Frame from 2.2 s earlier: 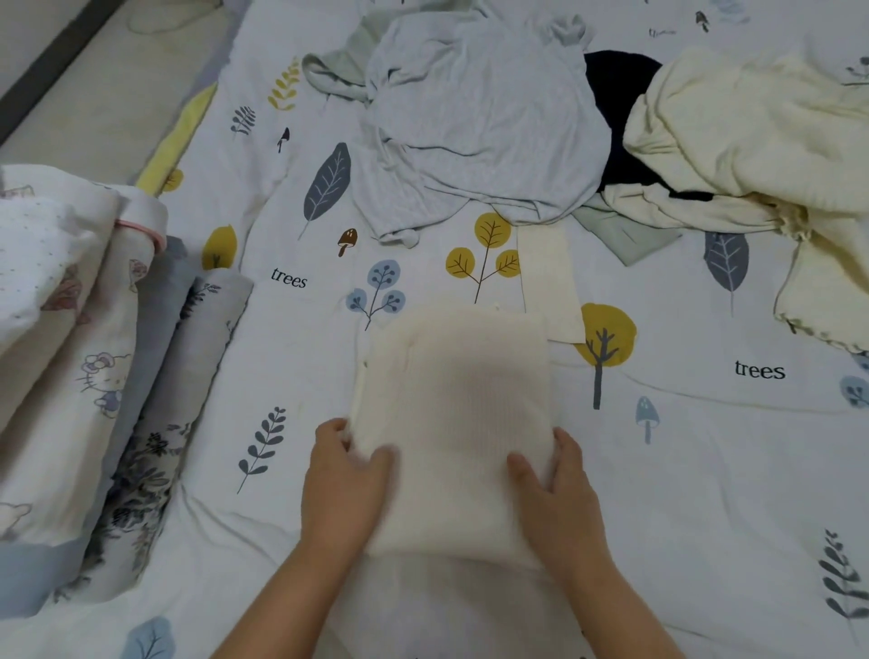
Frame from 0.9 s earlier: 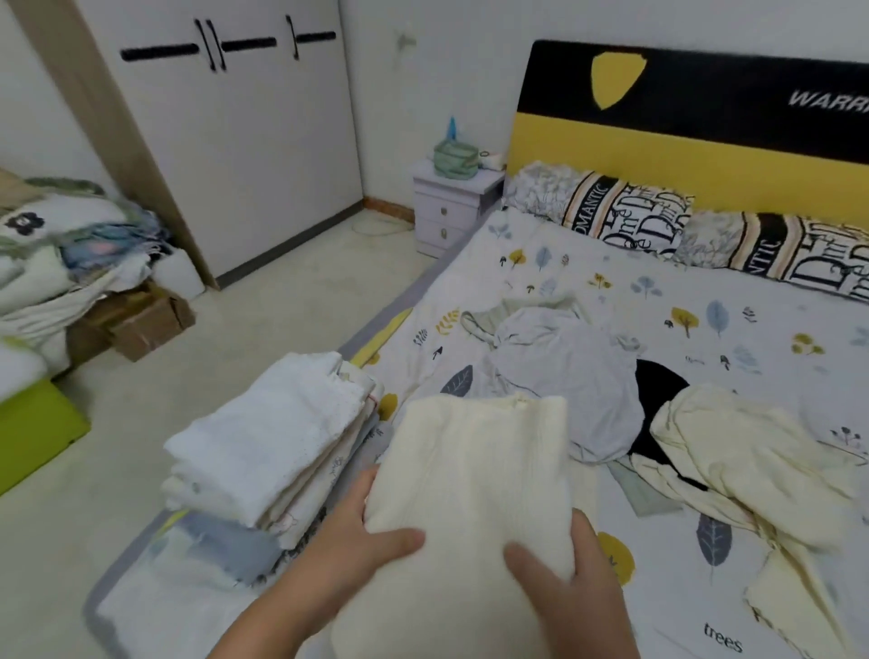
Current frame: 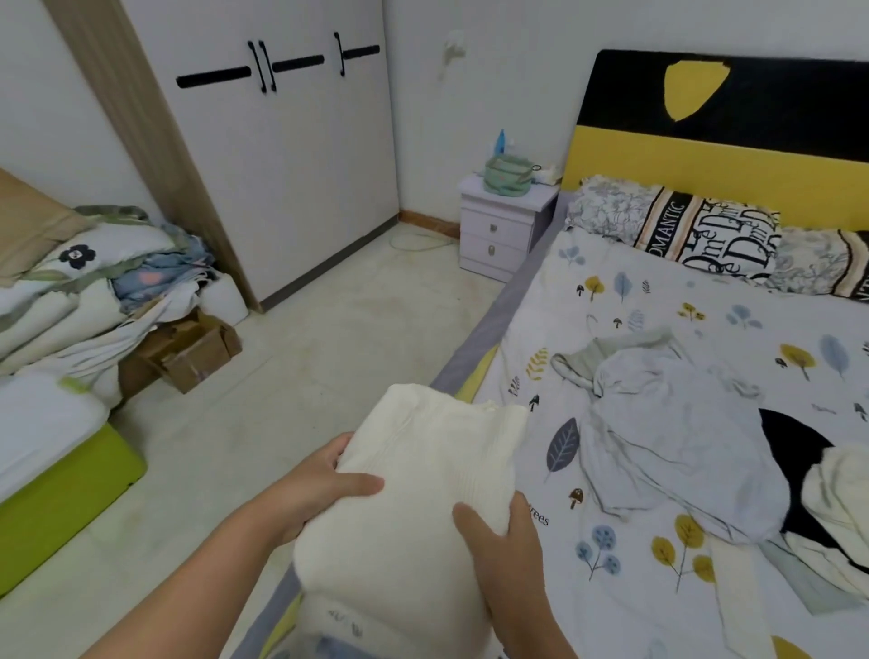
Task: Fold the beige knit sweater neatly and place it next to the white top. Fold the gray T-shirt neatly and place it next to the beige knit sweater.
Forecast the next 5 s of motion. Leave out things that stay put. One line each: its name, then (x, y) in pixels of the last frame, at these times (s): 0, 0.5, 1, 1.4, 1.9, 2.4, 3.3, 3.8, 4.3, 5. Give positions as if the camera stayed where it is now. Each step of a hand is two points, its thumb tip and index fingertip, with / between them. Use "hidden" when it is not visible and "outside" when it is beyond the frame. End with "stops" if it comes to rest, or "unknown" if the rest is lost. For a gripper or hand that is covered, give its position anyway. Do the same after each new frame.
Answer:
beige knit sweater: (414, 510) (410, 540) (434, 482) stops
gray printed T-shirt: (679, 446) (679, 446) (679, 446) (679, 446) (679, 446) (679, 446) (679, 446) (683, 442) (734, 519) outside
left hand: (386, 486)/(382, 441) (362, 488)/(329, 449) (402, 535)/(396, 479) (407, 515)/(416, 483) (591, 604)/(598, 574) outside (656, 502)/(644, 464) (623, 505)/(624, 509) (678, 552)/(667, 528) outside
right hand: (456, 509)/(489, 473) (451, 524)/(523, 502) (421, 545)/(440, 545) (421, 575)/(448, 522) outside outside (733, 536)/(752, 501) (724, 533)/(720, 532) (839, 636)/(828, 622) unknown

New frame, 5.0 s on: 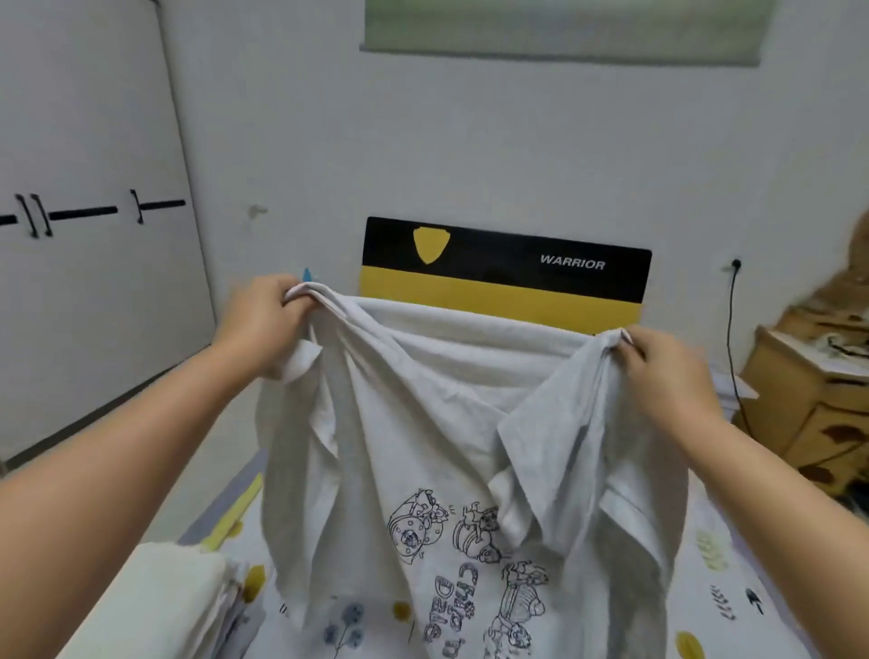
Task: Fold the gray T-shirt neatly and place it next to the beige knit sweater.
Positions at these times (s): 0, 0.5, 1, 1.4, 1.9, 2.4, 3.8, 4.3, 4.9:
gray printed T-shirt: (468, 496) (499, 541) (464, 529) (452, 551) (479, 583) (425, 576) outside outside outside
left hand: (312, 293)/(308, 313) (441, 371)/(430, 343) (480, 387)/(500, 380) (395, 400)/(399, 370) (408, 437)/(464, 416) (429, 383)/(448, 368) (370, 438)/(368, 466) (366, 469)/(345, 455) (340, 413)/(355, 437)
right hand: (620, 339)/(625, 367) (557, 289)/(557, 321) (481, 491)/(502, 431) (542, 479)/(518, 475) (482, 425)/(470, 448) (547, 595)/(580, 609) (670, 501)/(666, 538) (731, 478)/(803, 563) outside

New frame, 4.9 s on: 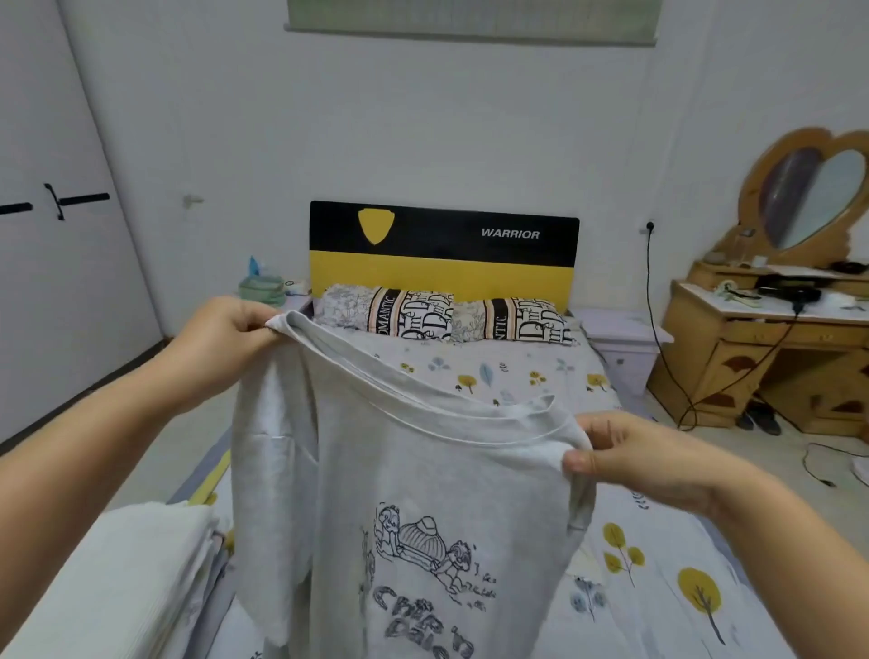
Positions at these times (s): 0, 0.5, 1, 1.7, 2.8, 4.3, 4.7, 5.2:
gray printed T-shirt: (414, 564) (412, 546) (417, 550) (426, 585) (432, 645) (435, 646) (433, 654) outside
left hand: (299, 324)/(312, 337) (271, 322)/(277, 332) (262, 351)/(267, 376) (322, 407)/(326, 418) (383, 538)/(362, 527) (314, 517)/(306, 518) (386, 617)/(381, 601) outside
right hand: (556, 466)/(537, 469) (525, 423)/(508, 459) (557, 380)/(563, 402) (541, 432)/(557, 447) (493, 543)/(503, 539) (560, 571)/(571, 574) (468, 625)/(477, 620) outside

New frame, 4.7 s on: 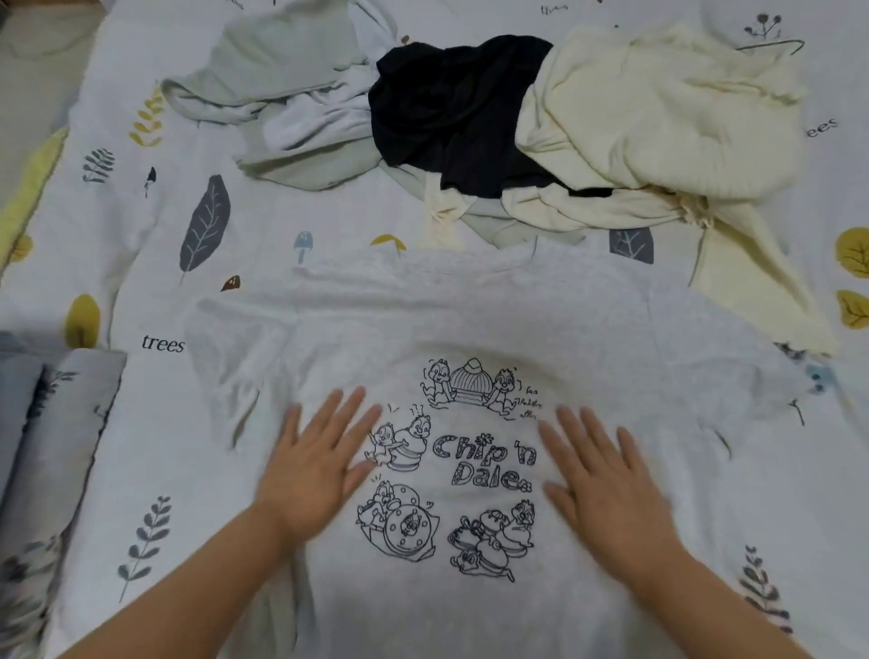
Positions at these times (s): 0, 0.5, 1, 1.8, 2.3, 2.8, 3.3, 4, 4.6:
gray printed T-shirt: (475, 469) (478, 499) (466, 522) (475, 523) (479, 531) (483, 507) (502, 439) (488, 427) (495, 443)
left hand: (379, 450)/(375, 402) (283, 584)/(252, 577) outside outside outside (218, 537)/(216, 552) (201, 355)/(187, 331) (291, 382)/(262, 389) (293, 484)/(275, 457)
right hand: (547, 460)/(555, 425) (659, 626)/(688, 569) outside/(734, 623) outside outside/(744, 629) (674, 596)/(678, 542) (377, 399)/(355, 368) (333, 343)/(337, 332) (313, 422)/(327, 391)

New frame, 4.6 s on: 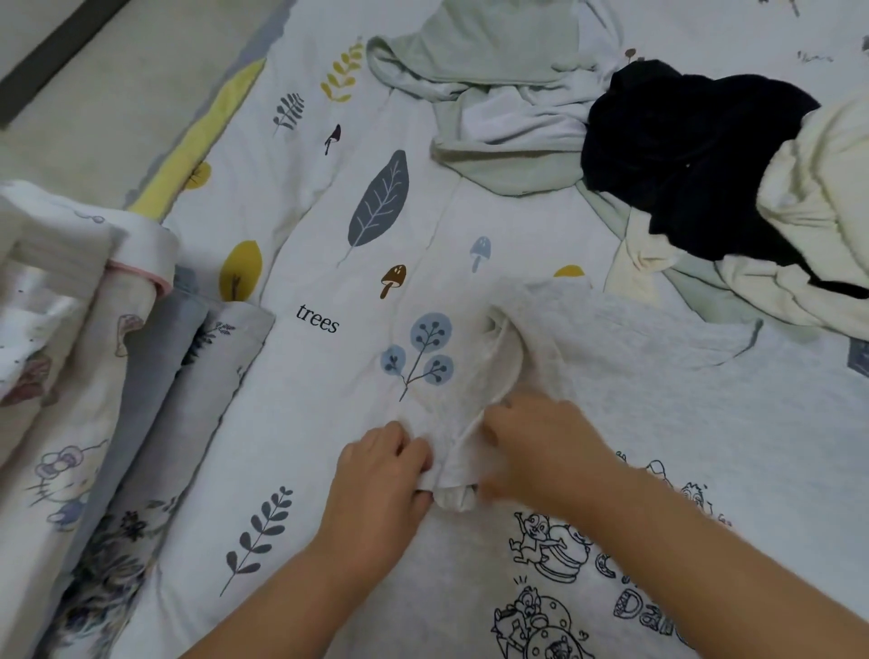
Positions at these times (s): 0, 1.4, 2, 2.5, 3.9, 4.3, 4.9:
gray printed T-shirt: (638, 537) (632, 535) (626, 534) (626, 542) (619, 525) (630, 564) (630, 564)
left hand: (422, 517)/(417, 486) (424, 425)/(406, 435) (402, 400)/(395, 417) (404, 414)/(394, 418) (463, 448)/(446, 399) (480, 430)/(476, 385) (811, 524)/(794, 503)
right hand: (469, 460)/(485, 427) (509, 293)/(524, 318) (509, 416)/(530, 370) (545, 484)/(558, 473) (473, 396)/(487, 336) (560, 429)/(548, 405) outside

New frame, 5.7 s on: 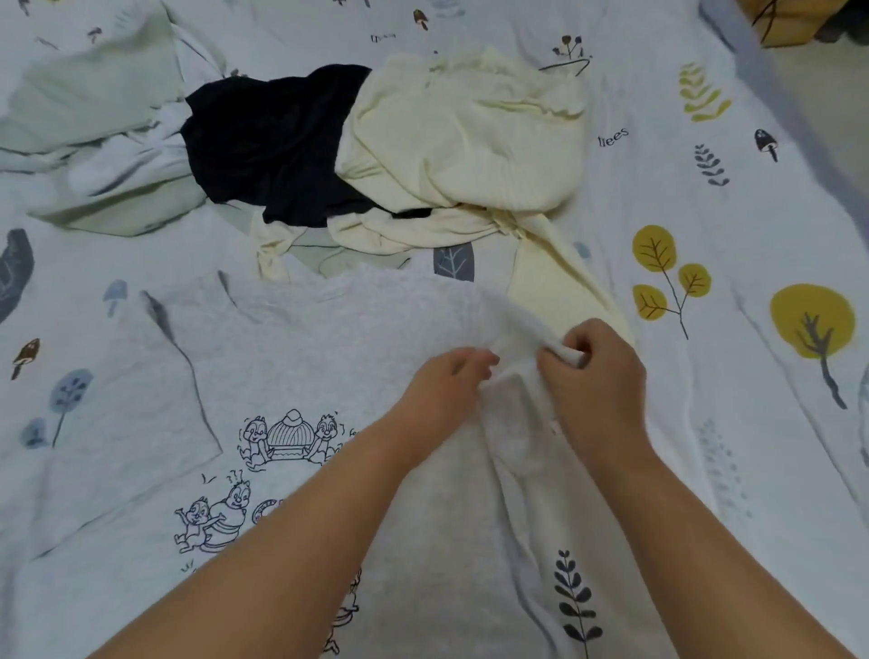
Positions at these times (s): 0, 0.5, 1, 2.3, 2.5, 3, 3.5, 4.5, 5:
gray printed T-shirt: (292, 510) (274, 505) (282, 503) (308, 547) (308, 547) (322, 589) (302, 624) (306, 441) (335, 420)
left hand: (483, 345)/(502, 360) (395, 389)/(391, 387) (415, 326)/(400, 305) (242, 512)/(238, 450) outside/(85, 648) outside outside outside (89, 337)/(43, 327)
right hand: (550, 350)/(566, 362) (447, 437)/(450, 392) (474, 383)/(479, 396) (487, 521)/(489, 455) (523, 639)/(532, 559) outside outside (570, 274)/(572, 314) (507, 331)/(534, 307)

